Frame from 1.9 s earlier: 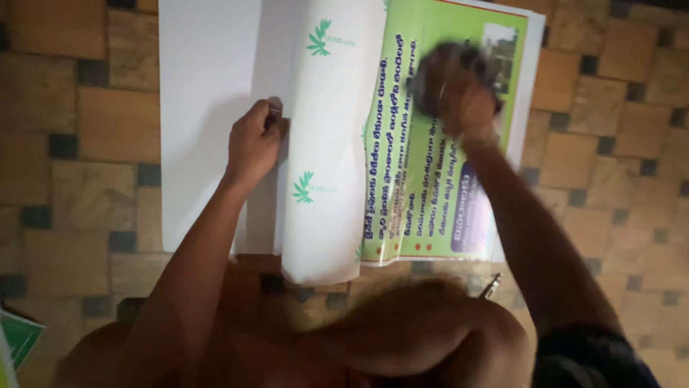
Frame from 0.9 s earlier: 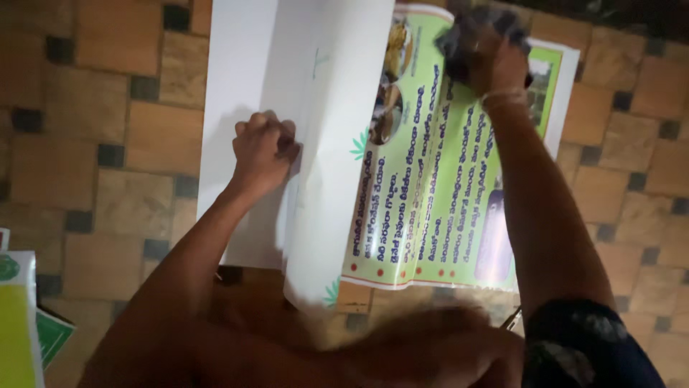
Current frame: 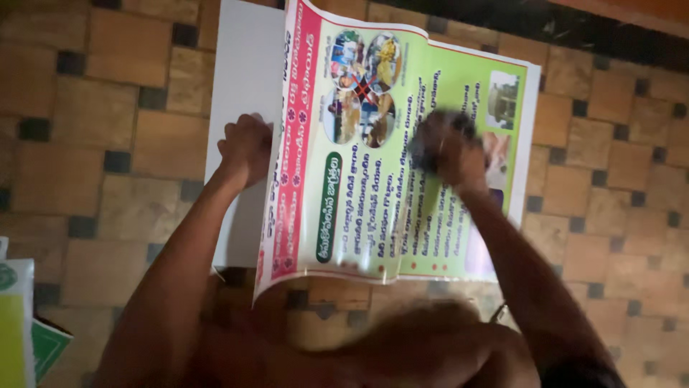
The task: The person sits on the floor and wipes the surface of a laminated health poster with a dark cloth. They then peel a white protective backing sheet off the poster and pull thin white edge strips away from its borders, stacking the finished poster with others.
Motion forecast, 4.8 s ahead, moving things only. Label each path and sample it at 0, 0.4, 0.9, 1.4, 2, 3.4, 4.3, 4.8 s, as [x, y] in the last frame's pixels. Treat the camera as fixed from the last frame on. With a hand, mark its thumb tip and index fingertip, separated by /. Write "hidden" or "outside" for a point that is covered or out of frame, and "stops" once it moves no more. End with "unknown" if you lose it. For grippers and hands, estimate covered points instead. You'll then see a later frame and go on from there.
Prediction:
dark cloth: [439, 138] [441, 86] [426, 258] [433, 54] [414, 253] [410, 154] [391, 256] [404, 44]
white backing sheet with green leaf logos: [273, 162] hidden hidden hidden hidden [201, 143] [195, 136] [184, 144]
green and pink health poster: [388, 156] [382, 155] [380, 155] [377, 157] [374, 155] [365, 149] stops
left hand: [284, 136]/[272, 140] [267, 153]/[253, 146] [245, 126]/[243, 130] [246, 156]/[240, 141] [223, 149]/[220, 144] [182, 146]/[178, 142] [167, 134]/[160, 137] [154, 136]/[146, 135]
right hand: [433, 149]/[422, 124] [433, 97]/[433, 73] [412, 290]/[395, 257] [425, 61]/[427, 60] [409, 272]/[387, 249] [409, 175]/[406, 142] [382, 270]/[362, 254] [397, 43]/[398, 35]

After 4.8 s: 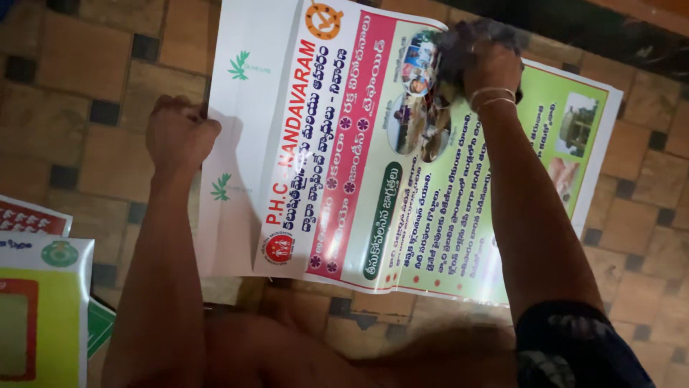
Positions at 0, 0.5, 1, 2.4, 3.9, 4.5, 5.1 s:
dark cloth: [474, 52] [423, 276] [459, 111] [462, 50] [408, 239] [440, 67] [420, 194]
white backing sheet with green leaf logos: [235, 135] [247, 132] [239, 116] [231, 130] [212, 129] [198, 127] [238, 144]
left hand: [208, 124]/[200, 121] [240, 126]/[220, 90] [242, 158]/[223, 117] [212, 151]/[199, 113] [222, 150]/[185, 111] [207, 148]/[169, 108] [319, 136]/[314, 93]
right hand: [466, 50]/[469, 42] [416, 294]/[400, 272] [450, 112]/[458, 95] [452, 59]/[459, 44] [400, 248]/[396, 221] [432, 74]/[435, 52] [407, 214]/[401, 212]

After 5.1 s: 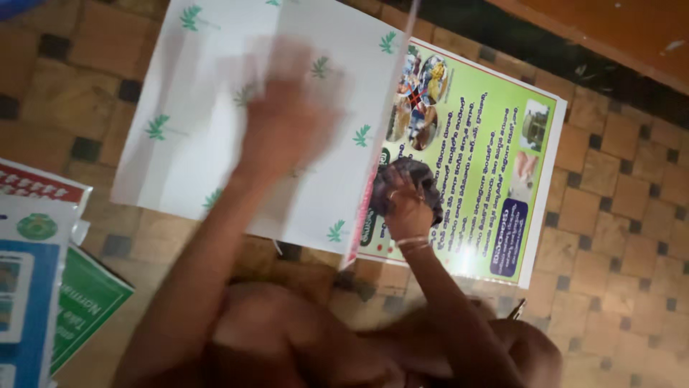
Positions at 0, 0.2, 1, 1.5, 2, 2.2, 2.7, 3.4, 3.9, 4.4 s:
dark cloth: [407, 185] [432, 189] [408, 188] [394, 222] [425, 55] [410, 115] [389, 196] [394, 186] [378, 226] [411, 50]
white backing sheet with green leaf logos: [258, 124] [282, 120] [215, 105] [210, 109] [201, 125] [199, 118] [195, 111] [201, 102] [187, 103] [184, 113]
green and pink health poster: [447, 162] [457, 174] [419, 152] stops
left hand: [330, 121]/[329, 82] [416, 169]/[428, 135] [302, 147]/[271, 95] [292, 155]/[253, 99] [290, 158]/[249, 101] [288, 158]/[248, 99] [283, 160]/[239, 99] [284, 158]/[248, 97] [298, 145]/[263, 87] [294, 153]/[249, 88]
right hand: [395, 204]/[391, 202] [404, 191]/[406, 181] [394, 202]/[381, 178] [379, 231]/[367, 211] [416, 55]/[416, 46] [400, 114]/[415, 93] [377, 203]/[374, 185] [379, 191]/[394, 167] [366, 241]/[352, 216] [397, 51]/[400, 45]

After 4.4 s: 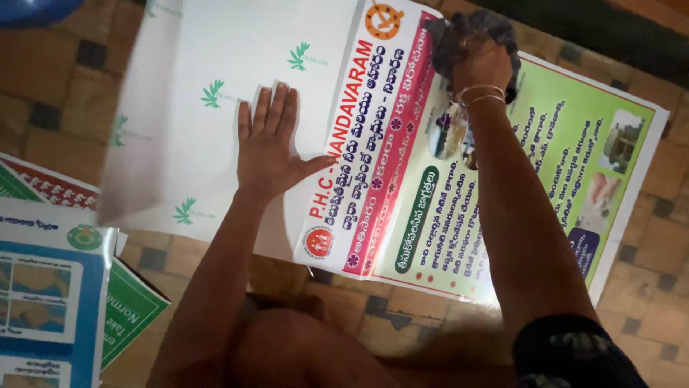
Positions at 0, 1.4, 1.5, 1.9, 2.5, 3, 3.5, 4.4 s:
dark cloth: [474, 43] [441, 149] [419, 217] [406, 235] [459, 41] [390, 260] [453, 43] [408, 185]
white backing sheet with green leaf logos: [221, 119] [212, 126] [213, 118] [211, 119] [205, 123] [202, 120] [182, 131] [171, 118]
left hand: [332, 163]/[288, 92] [329, 162]/[293, 89] [330, 156]/[316, 93] [330, 156]/[301, 95] [332, 163]/[293, 94] [334, 158]/[323, 100] [330, 162]/[305, 101] [328, 158]/[318, 110]
right hand: [456, 44]/[461, 36] [428, 163]/[436, 137] [405, 224]/[411, 200] [388, 257]/[377, 230] [447, 47]/[453, 35] [378, 277]/[362, 256] [444, 52]/[452, 35] [399, 197]/[401, 176]

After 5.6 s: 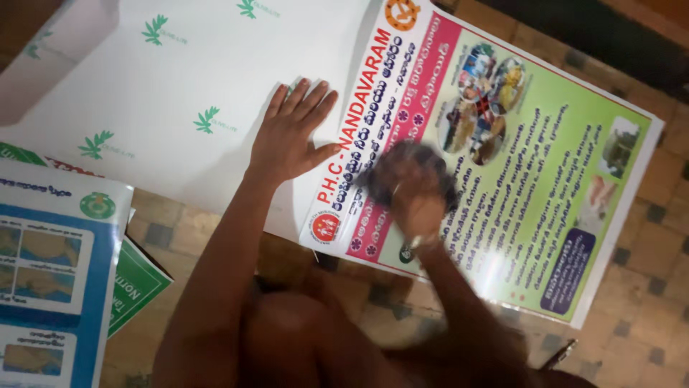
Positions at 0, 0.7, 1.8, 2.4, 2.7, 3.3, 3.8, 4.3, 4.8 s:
dark cloth: [409, 177] [398, 185] [440, 69] [387, 189] [437, 47] [363, 228] [405, 79] [393, 83] [342, 238]
white backing sheet with green leaf logos: [178, 97] [178, 94] [202, 102] [199, 115] [191, 117] [193, 107] [174, 100] [157, 103] [164, 98]
left hand: [339, 147]/[331, 92] [339, 148]/[327, 89] [327, 126]/[319, 82] [306, 118]/[295, 77] [298, 116]/[286, 74] [297, 112]/[287, 70] [271, 104]/[261, 61] [251, 91]/[237, 49] [253, 88]/[236, 46]
right hand: [401, 185]/[397, 168] [390, 196]/[410, 171] [424, 79]/[429, 50] [370, 202]/[359, 188] [425, 41]/[436, 23] [350, 247]/[336, 232] [403, 82]/[399, 72] [388, 88]/[390, 72] [323, 270]/[301, 258]

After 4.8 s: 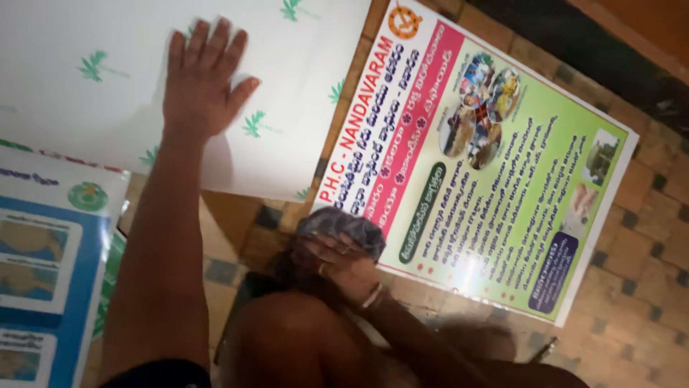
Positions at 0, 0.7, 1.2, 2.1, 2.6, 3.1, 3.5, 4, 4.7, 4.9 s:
dark cloth: [338, 237] [394, 8] [343, 230] outside outside stops
white backing sheet with green leaf logos: [162, 86] [148, 90] [156, 59] [202, 90] [238, 185] [561, 311] [509, 209] [505, 193] [494, 214] [504, 216]
left hand: [255, 82]/[239, 38] [253, 85]/[237, 41] [277, 74]/[248, 25] [237, 207]/[221, 170] [316, 165]/[350, 128] outside [358, 259]/[366, 244] [373, 208]/[354, 179] [380, 241]/[404, 207] [385, 246]/[415, 204]
right hand: [319, 270]/[298, 257] [408, 4]/outside [330, 251]/[314, 241] outside/[564, 385] [595, 387]/outside outside [458, 317]/[458, 294] [449, 285]/[466, 240] [432, 274]/[454, 245] [444, 277]/[462, 240]

